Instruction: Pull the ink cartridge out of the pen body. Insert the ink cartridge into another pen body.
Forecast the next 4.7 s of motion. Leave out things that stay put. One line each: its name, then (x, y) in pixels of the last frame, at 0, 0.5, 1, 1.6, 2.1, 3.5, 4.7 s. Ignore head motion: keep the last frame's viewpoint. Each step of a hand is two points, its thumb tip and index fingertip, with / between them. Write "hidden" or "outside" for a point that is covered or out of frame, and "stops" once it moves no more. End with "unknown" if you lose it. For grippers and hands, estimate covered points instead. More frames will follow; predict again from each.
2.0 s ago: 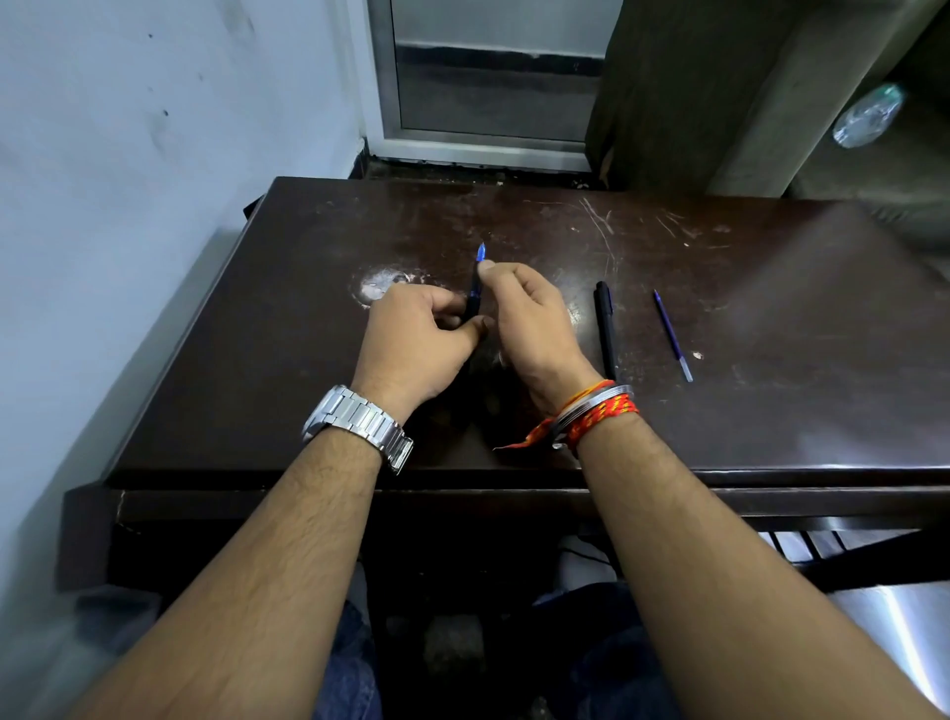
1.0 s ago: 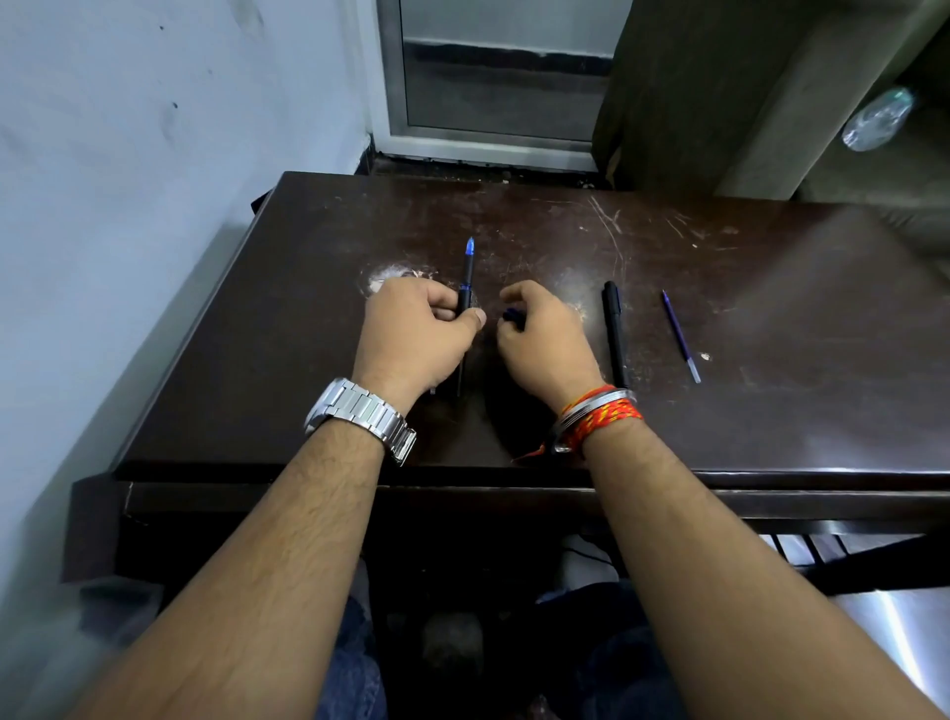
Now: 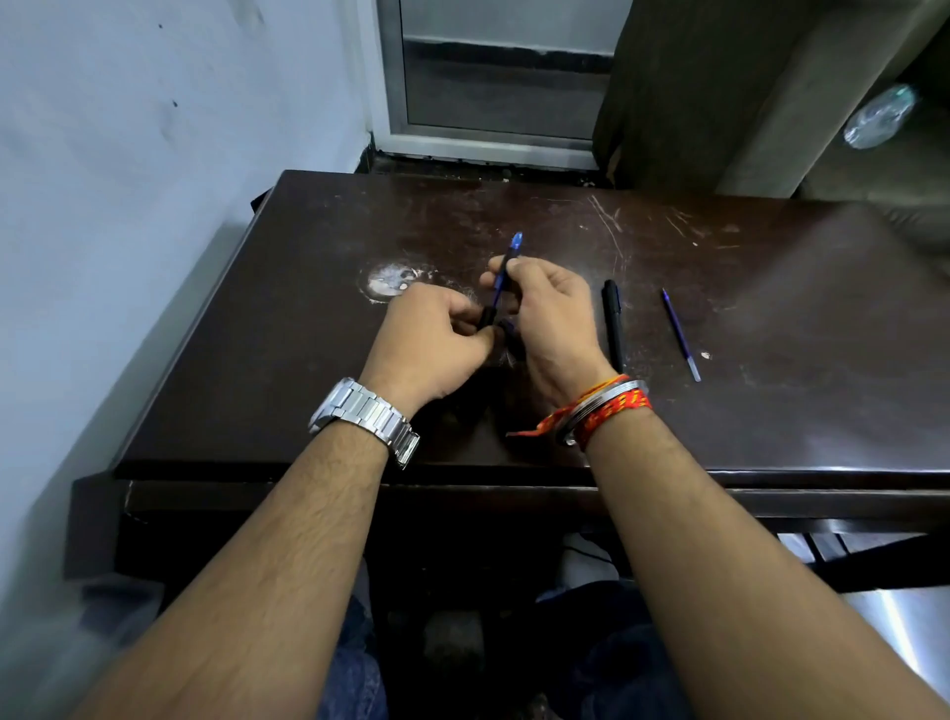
black pen barrel: (484, 324) (448, 333) (457, 341) (478, 323) (432, 298) (381, 310) (471, 308)
black pen grip with blue tip: (509, 257) (498, 294) (487, 333) (507, 341) stops
blue ink cartridge: (494, 300) (458, 269) (468, 272) (514, 273) (493, 296) (401, 313) hidden
blue ink cartridge: (680, 334) (680, 334) (680, 334) (680, 334) (680, 334) (680, 334) (621, 246)
left hand: (494, 330)/(493, 332) (470, 307)/(463, 318) (475, 311)/(461, 327) (491, 331)/(489, 338) (476, 300)/(483, 309) (394, 337)/(379, 341) (494, 313)/(489, 297)
right hand: (506, 267)/(487, 272) (496, 304)/(505, 308) (491, 331)/(501, 333) (529, 245)/(519, 264) (502, 261)/(493, 287) (528, 280)/(525, 289) (623, 266)/(633, 261)

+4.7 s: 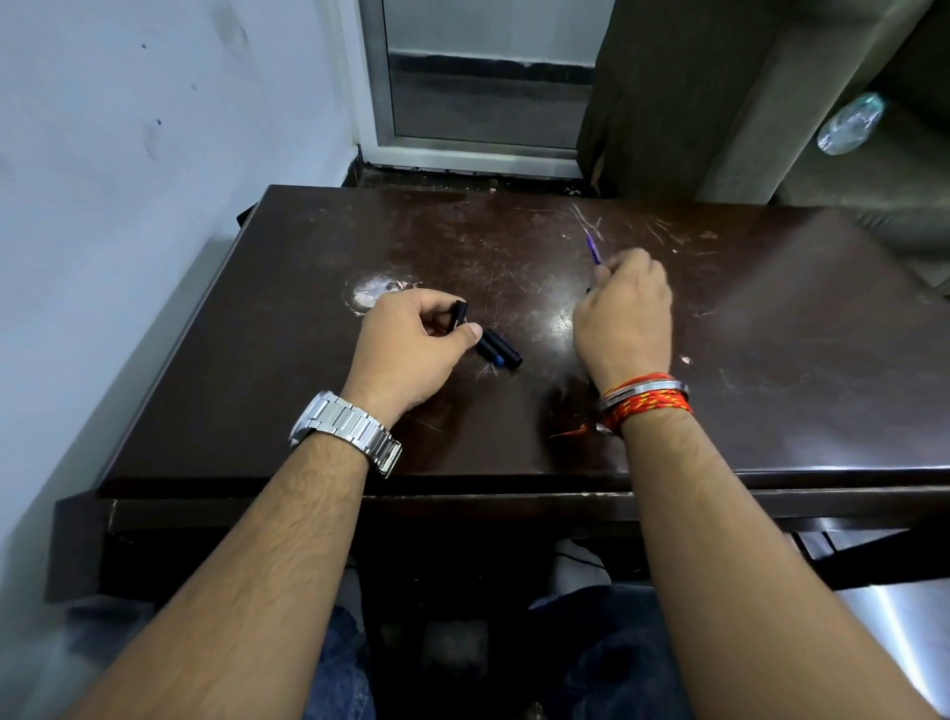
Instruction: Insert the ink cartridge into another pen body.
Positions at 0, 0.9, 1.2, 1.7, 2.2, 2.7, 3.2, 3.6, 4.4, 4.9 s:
black pen barrel: (454, 319) (476, 321) (462, 317) (451, 334) (469, 326) (477, 334) (464, 319) stops
black pen grip with blue tip: (488, 352) (488, 352) (488, 352) (467, 346) (520, 243) (512, 240) (474, 264) stops
blue ink cartridge: (597, 257) (508, 254) (474, 270) (460, 261) (475, 280) (488, 295) hidden hidden hidden hidden
left hand: (476, 324)/(471, 308) (493, 336)/(491, 309) (487, 319)/(484, 299) (473, 315)/(459, 278) (488, 337)/(484, 301) (495, 350)/(490, 312) (481, 327)/(474, 296) (481, 323)/(472, 295) (479, 310)/(463, 290) (474, 318)/(460, 284)
right hand: (602, 275)/(611, 270) (510, 249)/(506, 241) (514, 269)/(495, 284) (476, 348)/(472, 340) (521, 248)/(513, 257) (516, 243)/(503, 249) (476, 268)/(468, 292) (462, 277)/(476, 295) (468, 280)/(470, 265) (469, 281)/(470, 268)

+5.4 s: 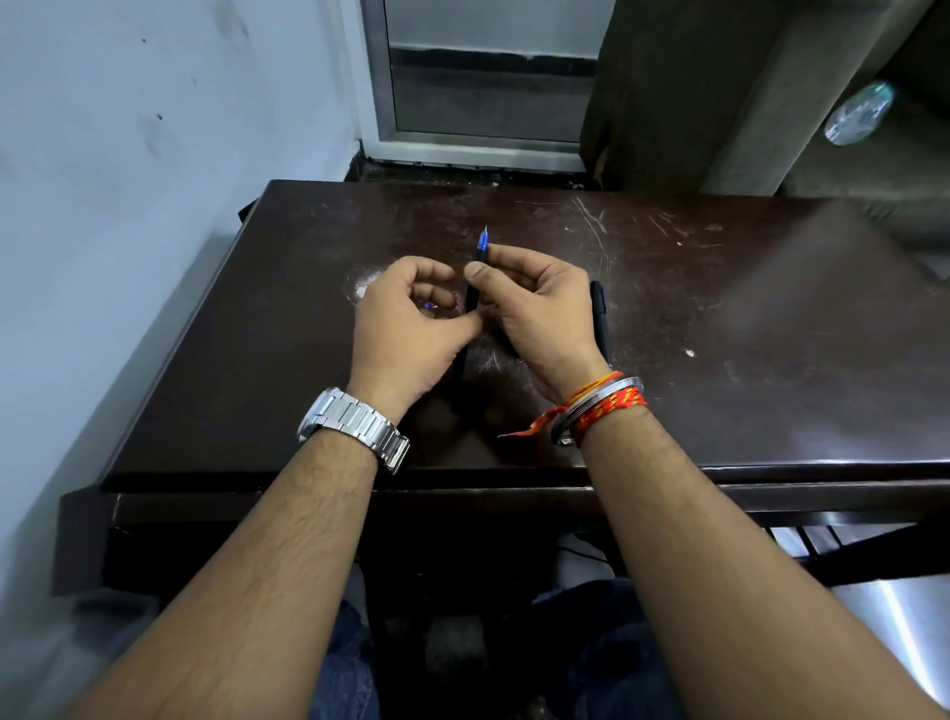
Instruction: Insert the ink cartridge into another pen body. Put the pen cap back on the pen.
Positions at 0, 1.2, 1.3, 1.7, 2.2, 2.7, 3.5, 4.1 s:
black pen barrel: (466, 327) (465, 330) (464, 331) (445, 333) (466, 343) (486, 344) stops
black pen grip with blue tip: (479, 255) (475, 261) (472, 261) (453, 261) (476, 280) (499, 298) hidden hidden
black pen cap with blue clip: (503, 340) (503, 340) (503, 340) (503, 340) (501, 288) (523, 243) (486, 278) (485, 279)
left hand: (487, 309)/(459, 278) (477, 311)/(461, 274) (480, 310)/(466, 278) (469, 306)/(448, 278) (487, 328)/(471, 298) (503, 352)/(493, 321) (492, 329)/(464, 278) (502, 332)/(466, 275)
right hand: (471, 273)/(473, 259) (467, 279)/(467, 264) (465, 280)/(467, 262) (531, 277)/(516, 278) (503, 293)/(501, 282) (529, 246)/(531, 229) (496, 283)/(473, 244) (494, 288)/(468, 251)

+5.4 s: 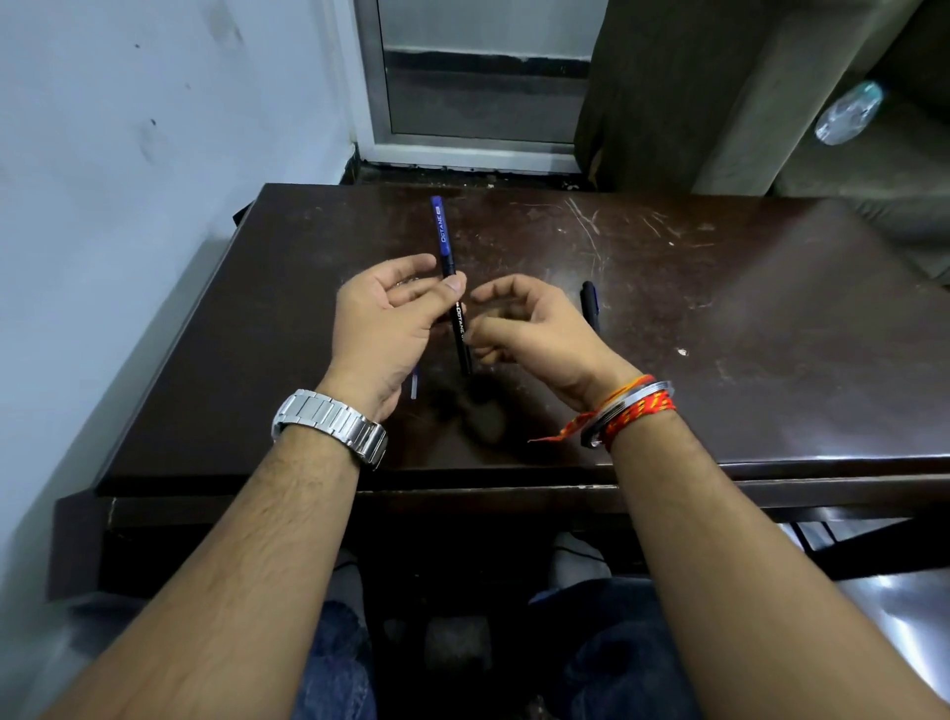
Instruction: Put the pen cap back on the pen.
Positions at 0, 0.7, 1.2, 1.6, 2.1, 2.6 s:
black pen barrel: (459, 321) (593, 319) (604, 335) (581, 332) (569, 328) (569, 323)
black pen cap with blue clip: (441, 227) (591, 264) (600, 293) (576, 296) (564, 296) (564, 296)
capped black pen: (591, 309) (589, 316) (589, 320) (562, 329) (553, 328) (553, 328)
left hand: (465, 285)/(441, 265) (453, 293)/(427, 270) (446, 300)/(420, 278) (439, 302)/(421, 285) (416, 305)/(415, 293) (379, 324)/(381, 301)
right hand: (468, 331)/(469, 305) (602, 301)/(601, 310) (598, 335)/(614, 328) (582, 337)/(580, 327) (571, 342)/(571, 329) (575, 326)/(575, 318)

